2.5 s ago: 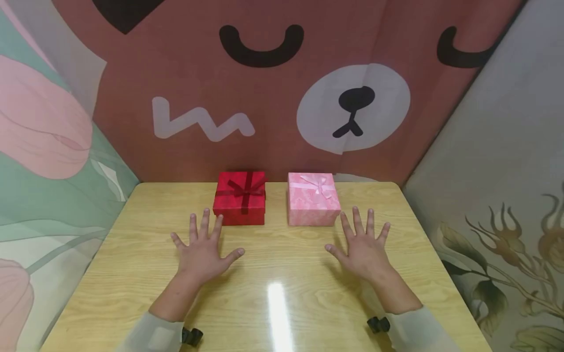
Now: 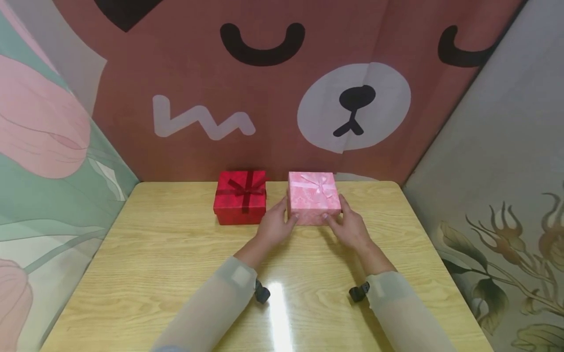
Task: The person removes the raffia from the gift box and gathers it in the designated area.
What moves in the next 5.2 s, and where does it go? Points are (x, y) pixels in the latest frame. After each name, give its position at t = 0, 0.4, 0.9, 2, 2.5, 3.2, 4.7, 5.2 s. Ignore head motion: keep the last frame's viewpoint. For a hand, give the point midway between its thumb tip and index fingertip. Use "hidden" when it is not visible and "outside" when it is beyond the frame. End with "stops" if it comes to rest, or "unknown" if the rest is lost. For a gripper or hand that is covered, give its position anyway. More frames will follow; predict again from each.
pink gift box lid with bow: (314, 192) (314, 192) (313, 194) (305, 211) (302, 219) (296, 232) (285, 233) (286, 227)
pink gift box base: (313, 218) (313, 218) (311, 221) (304, 239) (301, 249) (295, 263) (288, 267) (290, 257)
left hand: (295, 205) (296, 203) (295, 206) (285, 226) (280, 237) (274, 251) (261, 253) (262, 247)
right hand: (336, 204) (336, 204) (334, 206) (326, 226) (323, 236) (318, 251) (310, 249) (310, 243)

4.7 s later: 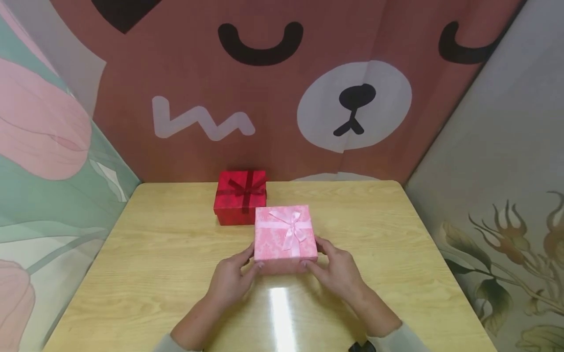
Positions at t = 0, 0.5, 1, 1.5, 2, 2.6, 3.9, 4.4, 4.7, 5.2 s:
pink gift box lid with bow: (285, 233) (285, 227) (281, 221) (267, 217) (249, 215) (216, 217) (178, 222) (179, 223) (183, 224) (187, 227)
pink gift box base: (285, 268) (286, 241) stops
left hand: (261, 253) (261, 247) (256, 241) (241, 236) (221, 232) (184, 230) (146, 226) (146, 228) (150, 229) (157, 229)
right hand: (310, 249) (310, 243) (306, 238) (292, 233) (276, 231) (248, 229) (200, 244) (202, 241) (209, 235) (211, 236)

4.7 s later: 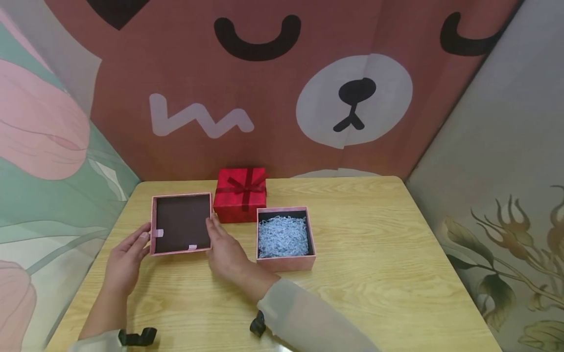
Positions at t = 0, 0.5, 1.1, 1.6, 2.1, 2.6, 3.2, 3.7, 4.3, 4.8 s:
left hand: (150, 229) (156, 228) (164, 226) (164, 225) (160, 223) (159, 219) (169, 214) (185, 211) (215, 216) (237, 221)
right hand: (209, 234) (211, 235) (214, 234) (213, 232) (213, 232) (210, 229) (213, 226) (227, 219) (253, 215) (268, 221)

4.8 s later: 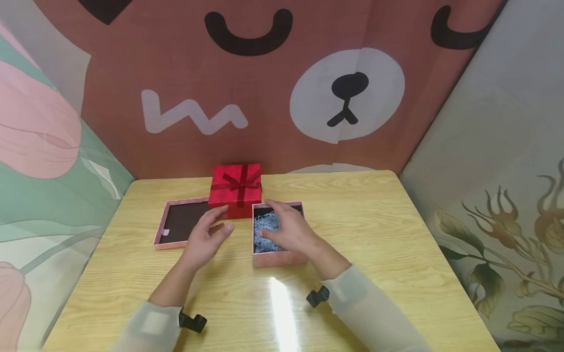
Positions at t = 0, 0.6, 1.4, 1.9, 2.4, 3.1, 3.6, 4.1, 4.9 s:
bunch of light blue raffia: (268, 232) (268, 232) (264, 229) (264, 231) (265, 232) (270, 221) (281, 215) (308, 202) (350, 205)
left hand: (233, 217) (255, 224) (259, 230) stops
right hand: (264, 216) (268, 225) (267, 233) (267, 230) (268, 224) (276, 216) (287, 208) (315, 194) (356, 199)

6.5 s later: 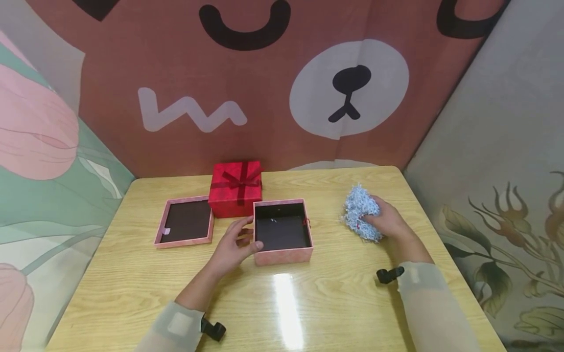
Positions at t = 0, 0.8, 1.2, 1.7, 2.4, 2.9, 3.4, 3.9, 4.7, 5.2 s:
pink gift box base: (283, 233) (283, 233) (283, 233) (283, 233) (285, 232) (290, 229) (294, 222) (297, 211) (299, 193) (298, 185)
left hand: (259, 230) (259, 231) (259, 230) (259, 231) (264, 238) (270, 233) (274, 227) (278, 218) (280, 200) (280, 189)
right hand: (369, 206) (362, 201) (357, 199) (332, 207) (309, 231) (312, 230) (317, 223) (319, 212) (320, 194) (320, 186)

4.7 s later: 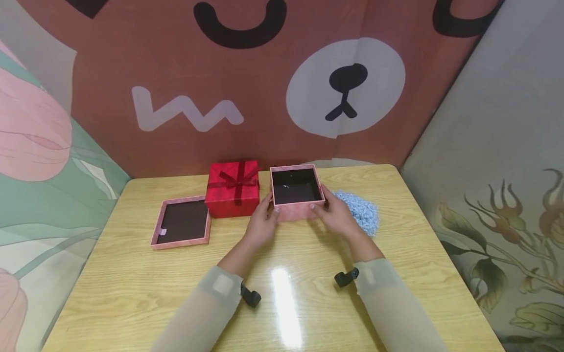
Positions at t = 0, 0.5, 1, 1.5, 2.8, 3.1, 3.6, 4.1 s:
pink gift box base: (296, 193) (295, 184) stops
left hand: (278, 200) (277, 189) (279, 184) (278, 188) (256, 195) (239, 194) (217, 195) (210, 197)
right hand: (317, 193) (317, 185) (319, 182) (322, 182) (312, 184) (301, 186) (285, 191) (270, 194)

